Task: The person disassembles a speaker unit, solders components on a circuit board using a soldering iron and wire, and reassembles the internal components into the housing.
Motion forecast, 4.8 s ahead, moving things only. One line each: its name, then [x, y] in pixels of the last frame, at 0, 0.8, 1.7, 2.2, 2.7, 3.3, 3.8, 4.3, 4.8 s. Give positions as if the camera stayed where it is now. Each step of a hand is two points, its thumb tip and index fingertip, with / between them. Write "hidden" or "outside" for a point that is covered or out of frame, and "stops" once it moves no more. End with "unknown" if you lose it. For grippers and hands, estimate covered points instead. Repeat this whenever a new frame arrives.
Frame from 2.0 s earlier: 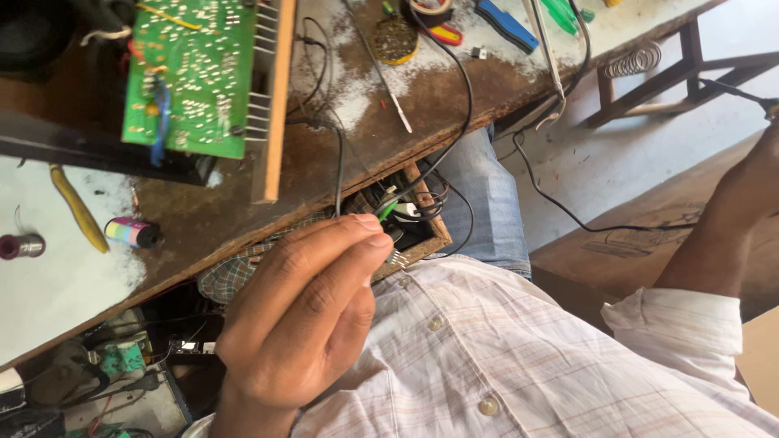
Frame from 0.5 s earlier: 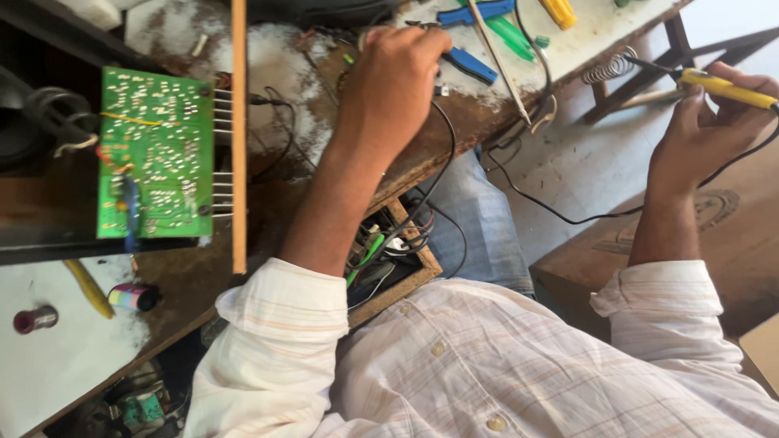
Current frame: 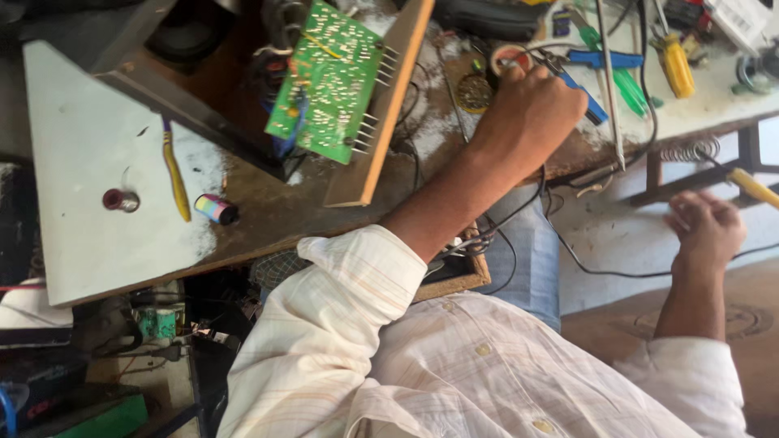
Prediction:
wooden speaker panel with circuit board: [375, 97] [375, 97] [379, 124] [373, 159] [429, 147] [355, 117] [344, 198] [379, 197] [343, 188]
small black chip with metal pins: [521, 175] [439, 318] [276, 261] [289, 259] [338, 275] [316, 251] [192, 256] [360, 157] [431, 215]
left hand: [563, 106]/[563, 113] [431, 333]/[426, 311] [257, 279]/[261, 256] [275, 269]/[278, 253] [326, 284]/[329, 269] [300, 262]/[309, 250] [195, 267]/[175, 257] [343, 162]/[350, 141] [418, 228]/[411, 200]
right hand: [690, 204]/[700, 194] [448, 164]/[445, 119] [400, 63]/[403, 24] [366, 215]/[367, 173] [490, 117]/[520, 40] [391, 59]/[336, 51] [358, 367]/[326, 354] [437, 157]/[438, 128] [445, 220]/[447, 196]

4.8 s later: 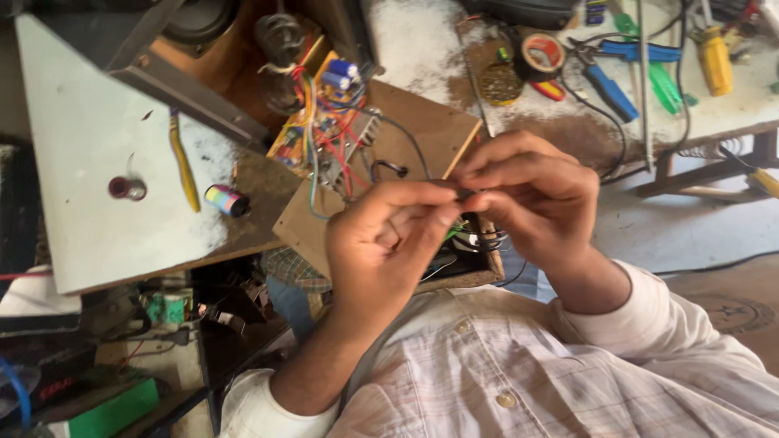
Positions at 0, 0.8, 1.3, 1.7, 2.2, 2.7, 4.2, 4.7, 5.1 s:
wooden speaker panel with circuit board: [377, 164] [392, 185] [350, 187] [353, 190] [364, 185] stops
left hand: [452, 207]/[445, 178] [355, 137]/[359, 102] [216, 237]/[222, 228] [227, 239]/[229, 226] [214, 239]/[217, 225] [154, 207]/[162, 199] [151, 215]/[157, 205] stops
right hand: [475, 200]/[478, 177] [409, 98]/[399, 85] [373, 113]/[368, 105] [378, 119]/[371, 114] [385, 112]/[374, 101] [381, 117]/[386, 108] [390, 121]/[376, 107] [371, 118]/[375, 107] [370, 111]/[373, 103]

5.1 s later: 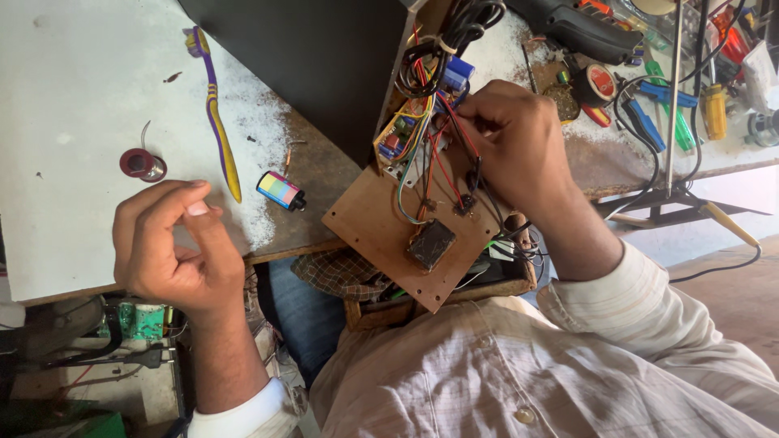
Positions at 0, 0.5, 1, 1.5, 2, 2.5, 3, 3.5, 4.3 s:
wooden speaker panel with circuit board: [424, 201] [428, 200] [432, 200] [425, 198] [437, 177] stops
long red-handled screwdriver: [676, 79] [676, 79] [676, 79] [676, 79] [676, 79] [676, 79] [708, 132] [758, 213] [721, 242]
left hand: [190, 194]/[198, 181] [188, 193]/[201, 186] [189, 193]/[204, 185] [192, 190]/[203, 181] [248, 145]/[247, 129] [265, 128]/[268, 108] [192, 265]/[196, 238] [499, 300]/[497, 287] [510, 283]/[507, 260]
right hand: [458, 119]/[462, 111] [457, 119]/[485, 90] [464, 115]/[486, 91] [483, 146]/[473, 128] [579, 144]/[576, 130] [751, 158]/[754, 143] [723, 83]/[712, 78] outside [760, 244]/[774, 239]

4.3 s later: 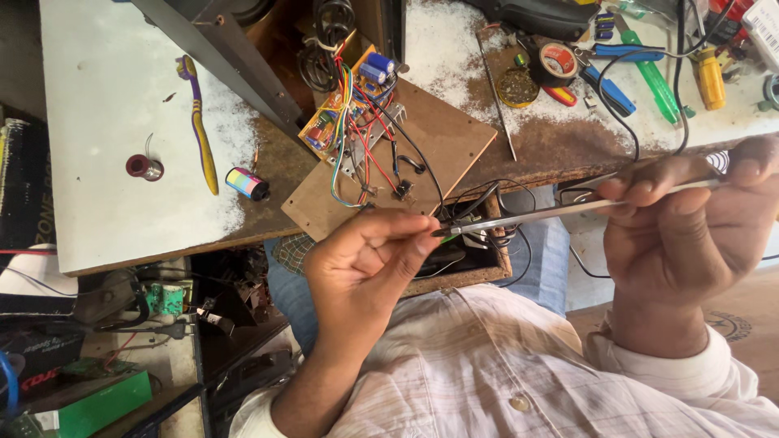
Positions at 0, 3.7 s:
long red-handled screwdriver: [663, 192] outside
left hand: [424, 244]/[419, 222] [367, 135]/[370, 119]
right hand: [696, 188]/[718, 182] outside

